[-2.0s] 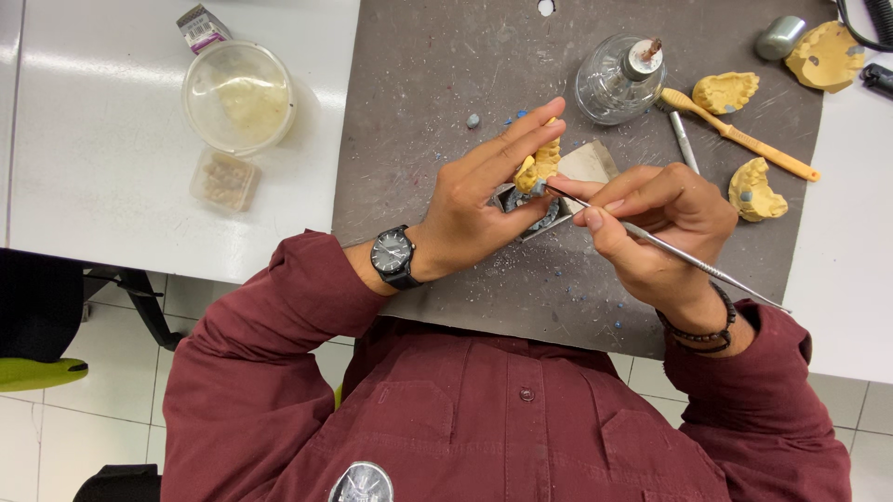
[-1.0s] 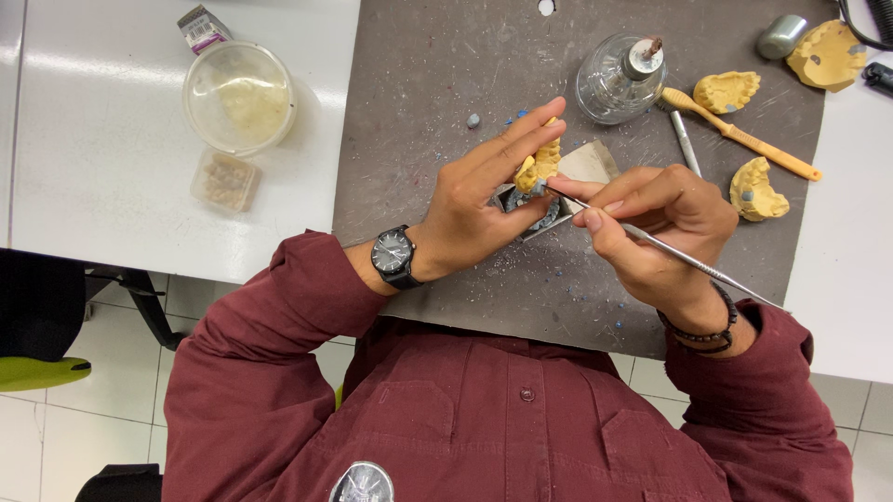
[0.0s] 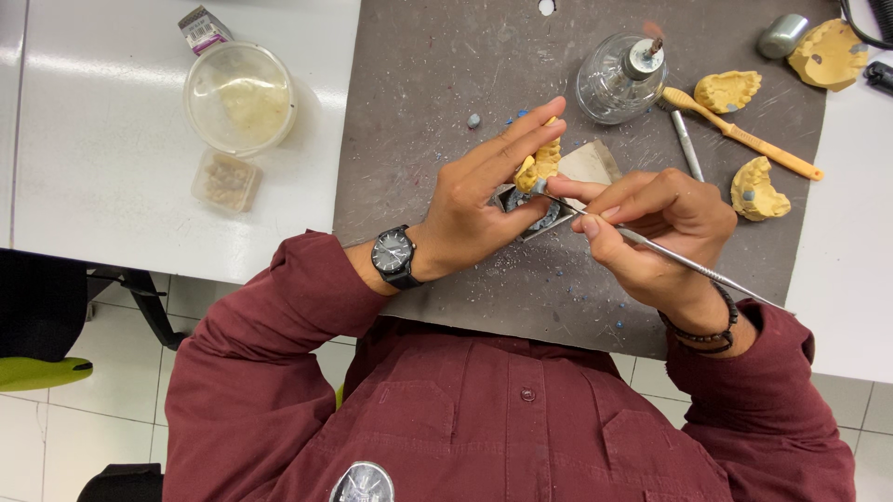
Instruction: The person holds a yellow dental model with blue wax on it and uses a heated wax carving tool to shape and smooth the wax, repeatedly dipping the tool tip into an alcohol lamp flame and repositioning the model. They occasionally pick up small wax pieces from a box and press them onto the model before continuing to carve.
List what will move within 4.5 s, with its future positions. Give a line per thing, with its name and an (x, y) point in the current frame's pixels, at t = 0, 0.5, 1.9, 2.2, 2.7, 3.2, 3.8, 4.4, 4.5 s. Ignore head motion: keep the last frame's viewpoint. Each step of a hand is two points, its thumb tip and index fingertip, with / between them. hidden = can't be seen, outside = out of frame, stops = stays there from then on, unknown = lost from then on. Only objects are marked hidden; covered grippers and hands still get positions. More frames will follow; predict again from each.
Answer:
yellow dental arch model with blue wax: (539, 163) (540, 168) (465, 77) (504, 124) (529, 160) (539, 186) (549, 237) (541, 216) (541, 216)
thin metal wax carving tool: (670, 254) (752, 208) (659, 159) stops
small blue-grey wax tooth: (473, 121) (473, 121) hidden hidden (646, 133) (605, 163) (629, 204) (573, 202) (572, 202)
left hand: (546, 197)/(559, 119) (563, 200)/(551, 109) (499, 96)/(445, 8) (531, 156)/(463, 31) (511, 155)/(550, 118) (518, 191)/(558, 152) (528, 255)/(581, 195) (521, 234)/(572, 159) (521, 236)/(572, 161)
right hand: (588, 214)/(612, 215) (674, 131)/(711, 129) (489, 128)/(482, 114) (569, 147)/(564, 135) (647, 144)/(647, 126) (605, 171)/(626, 150) (622, 208)/(650, 188) (572, 207)/(592, 178) (576, 211)/(595, 181)

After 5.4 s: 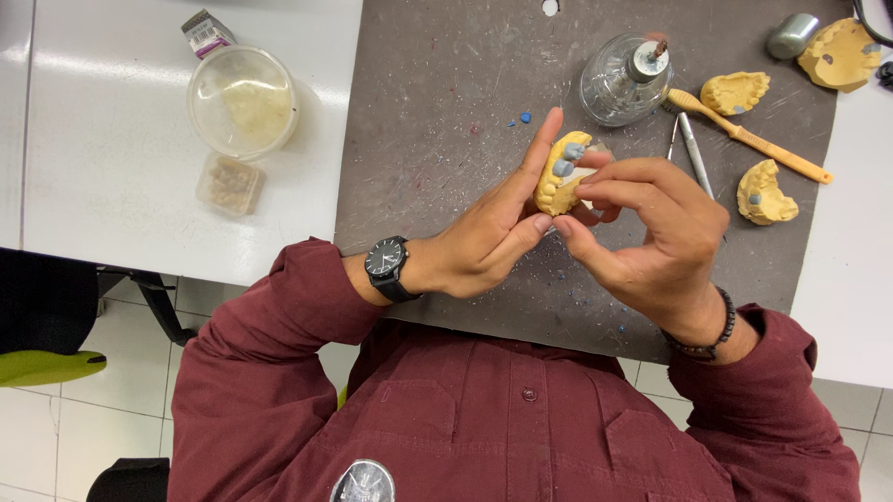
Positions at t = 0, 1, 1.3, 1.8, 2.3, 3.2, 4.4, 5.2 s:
yellow dental arch model with blue wax: (561, 177) (428, 43) (397, 34) (535, 129) (547, 179) (547, 186) (544, 190) (559, 191)
small blue-grey wax tooth: (573, 151) hidden hidden (634, 133) (624, 153) (582, 176) (578, 181) (553, 175)
left hand: (545, 218)/(546, 117) (427, 55)/(400, 13) (389, 37)/outside (508, 139)/(533, 93) (515, 187)/(561, 146) (525, 191)/(562, 155) (516, 198)/(559, 164) (556, 235)/(531, 156)
right hand: (557, 216)/(587, 184) (516, 229)/(517, 210) (453, 224)/(434, 209) (645, 142)/(643, 124) (625, 167)/(633, 151) (580, 187)/(608, 129) (577, 189)/(590, 166) (561, 214)/(573, 180)

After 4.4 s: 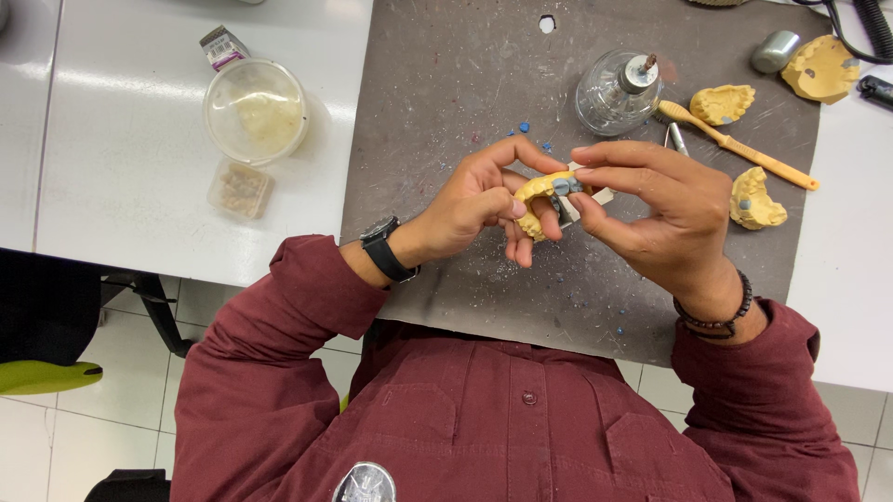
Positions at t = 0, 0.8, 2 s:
yellow dental arch model with blue wax: (543, 195) (557, 195) (567, 235)
small blue-grey wax tooth: (575, 185) (551, 180) (551, 229)
left hand: (516, 202)/(556, 171) (554, 238)/(530, 160) (560, 260)/(554, 212)
right hand: (575, 193)/(586, 171) (559, 218)/(570, 185) (580, 256)/(585, 228)

